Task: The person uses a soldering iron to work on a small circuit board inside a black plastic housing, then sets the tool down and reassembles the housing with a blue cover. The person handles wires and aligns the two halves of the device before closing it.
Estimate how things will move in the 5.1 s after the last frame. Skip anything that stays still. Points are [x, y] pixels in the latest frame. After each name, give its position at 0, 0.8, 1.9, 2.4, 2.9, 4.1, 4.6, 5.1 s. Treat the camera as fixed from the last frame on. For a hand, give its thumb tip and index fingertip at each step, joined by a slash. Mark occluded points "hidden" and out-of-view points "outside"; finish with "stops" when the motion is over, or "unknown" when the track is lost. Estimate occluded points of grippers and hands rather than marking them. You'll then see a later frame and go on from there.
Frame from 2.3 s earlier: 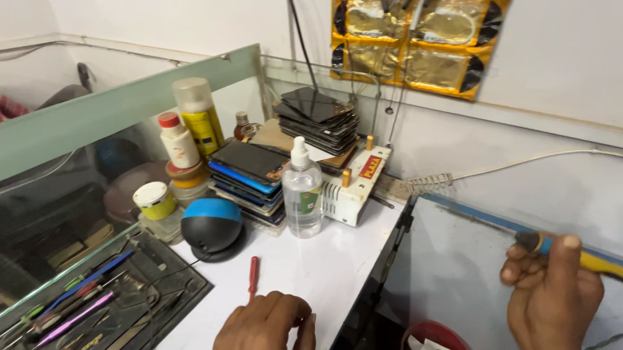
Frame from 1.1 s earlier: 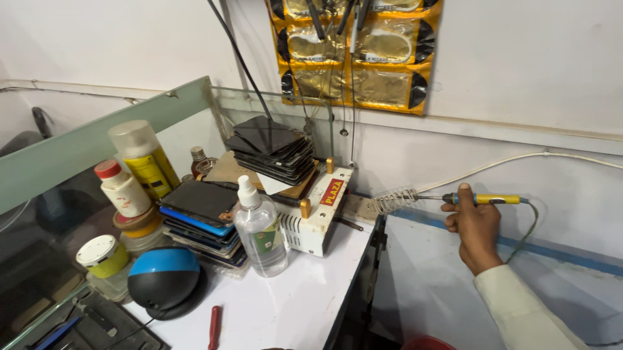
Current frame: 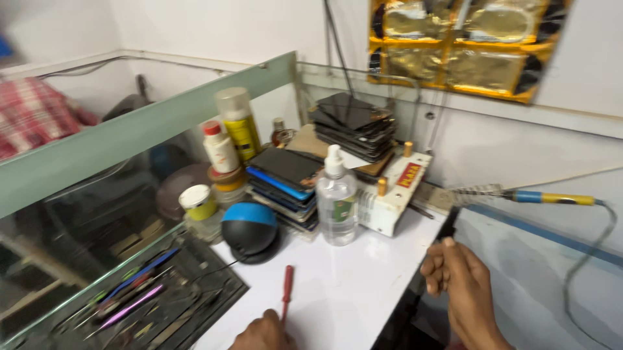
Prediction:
left hand: [278, 335]/[270, 328] outside outside outside outside outside outside outside
right hand: [450, 242]/[430, 254] outside outside outside outside outside outside outside

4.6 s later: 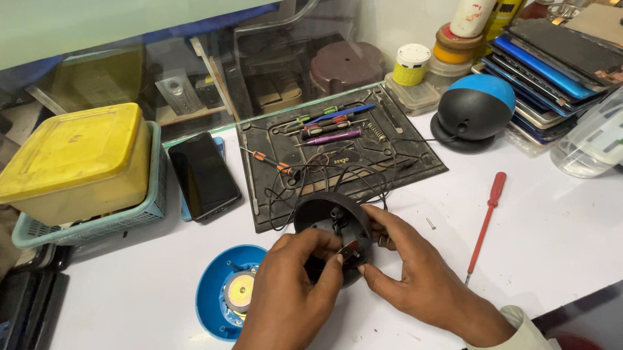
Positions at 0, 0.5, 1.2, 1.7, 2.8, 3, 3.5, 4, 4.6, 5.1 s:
small circuit board: [349, 251] [350, 248] [352, 244] [351, 245] [358, 246] stops
left hand: [338, 262]/[335, 247] [352, 268]/[347, 256] [341, 251]/[341, 240] [339, 251]/[339, 240] [348, 252]/[349, 242] [347, 252]/[348, 246] stops

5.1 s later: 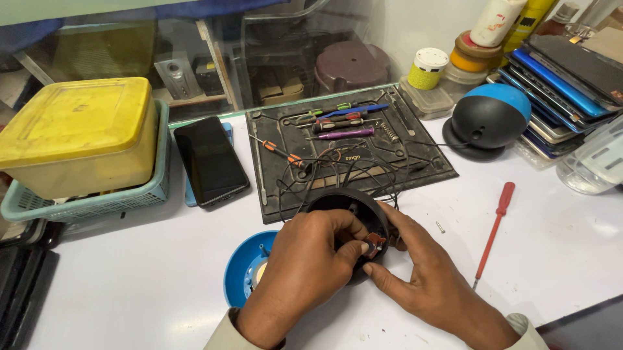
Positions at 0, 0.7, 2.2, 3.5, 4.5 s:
black speaker housing half: [348, 229] [347, 231] [355, 233] [362, 218] [360, 220]
small circuit board: [374, 244] [367, 239] [363, 255] [386, 242] [385, 237]
left hand: [366, 248]/[363, 245] [352, 255]/[356, 245] [355, 256]/[354, 251] [375, 243]/[377, 240] [378, 242]/[368, 246]
right hand: [368, 270]/[381, 203] [393, 257]/[400, 206] [375, 279]/[395, 210] [376, 268]/[390, 199] [385, 253]/[383, 201]

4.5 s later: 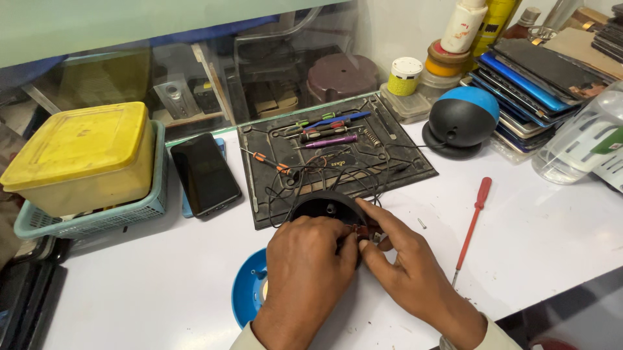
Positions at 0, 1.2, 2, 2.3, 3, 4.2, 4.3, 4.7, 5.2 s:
black speaker housing half: [330, 216] [321, 238] [318, 244] [315, 223] stops
blue speaker cover with driver: [253, 289] [279, 298] [269, 297] [276, 295] [285, 285] [279, 291] [281, 292] [283, 292] [278, 295]
small circuit board: [359, 232] [357, 231] [355, 249] [355, 249] hidden hidden hidden hidden hidden
left hand: [354, 237]/[345, 242] outside/[251, 247] [290, 336]/[233, 246] [308, 333]/[245, 239] [306, 315]/[264, 245] [310, 329]/[247, 246] [312, 332]/[252, 248] [309, 337]/[252, 253] [305, 344]/[251, 258]
right hand: [363, 248]/[360, 201] [354, 242]/[355, 201] [361, 276]/[359, 217] [369, 276]/[372, 215] [284, 311]/[298, 262] [317, 298]/[318, 254] [309, 307]/[314, 260] [281, 318]/[305, 263] [280, 321]/[290, 264]

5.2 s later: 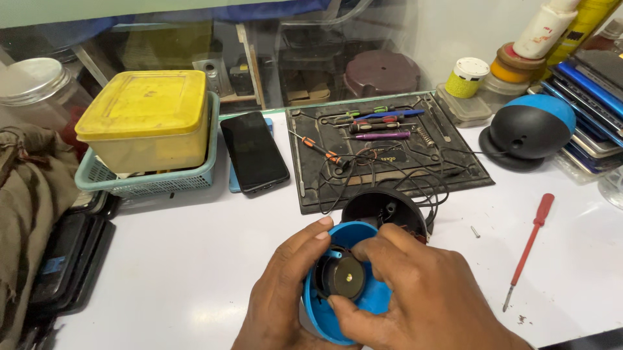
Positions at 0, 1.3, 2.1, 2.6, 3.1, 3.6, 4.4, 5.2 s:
black speaker housing half: [384, 215] [384, 215] [384, 215] [384, 215] [384, 215] [384, 215] [382, 234] [388, 231]
blue speaker cover with driver: [346, 281] [344, 280] [385, 278] [374, 274] [365, 272] [374, 271] [333, 263] [335, 252]
left hand: [369, 336]/[326, 239] [373, 334]/[323, 230] [384, 346]/[351, 233] [380, 343]/[342, 228] [364, 317]/[344, 225] [373, 345]/[330, 218] [373, 314]/[316, 202] [367, 303]/[324, 197]
right hand: [342, 308]/[352, 252] [344, 307]/[352, 256] [445, 246]/[400, 252] [447, 254]/[409, 270] [427, 259]/[394, 269] [440, 250]/[406, 262] [437, 242]/[428, 215] [431, 246]/[423, 212]

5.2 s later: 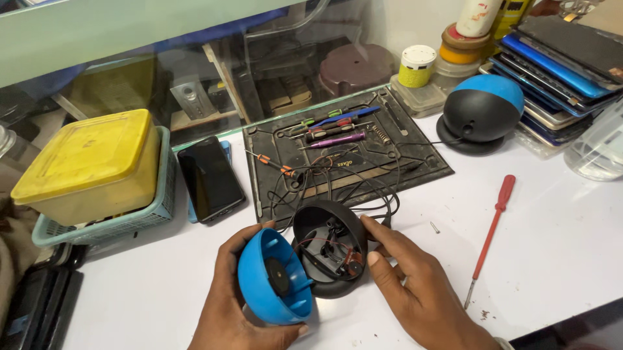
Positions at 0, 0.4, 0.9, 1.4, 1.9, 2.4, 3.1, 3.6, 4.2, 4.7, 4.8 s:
black speaker housing half: [329, 246] [335, 239] [336, 233] [327, 234] [305, 242] [296, 268] [290, 270] [286, 273] [289, 274] [298, 274] [296, 275]
blue speaker cover with driver: [273, 277] [312, 263] [313, 253] [318, 271] [334, 266] [366, 261] [382, 269] [388, 265] [395, 268] [410, 263] [409, 261]
left hand: [306, 326]/[262, 221] [337, 304]/[286, 207] [342, 298]/[287, 199] [357, 295]/[270, 235] [345, 288]/[280, 258] [308, 327]/[305, 217] [316, 328]/[314, 218] [313, 326]/[310, 217] [313, 325]/[314, 226] [321, 330]/[315, 227] [321, 332]/[313, 225]
right hand: [371, 257]/[367, 220] [370, 264]/[365, 220] [370, 262]/[364, 221] [375, 274]/[362, 235] [379, 261]/[377, 229] [348, 310]/[387, 216] [369, 321]/[387, 219] [375, 314]/[400, 218] [377, 315]/[414, 220] [397, 303]/[424, 217] [397, 301]/[423, 216]

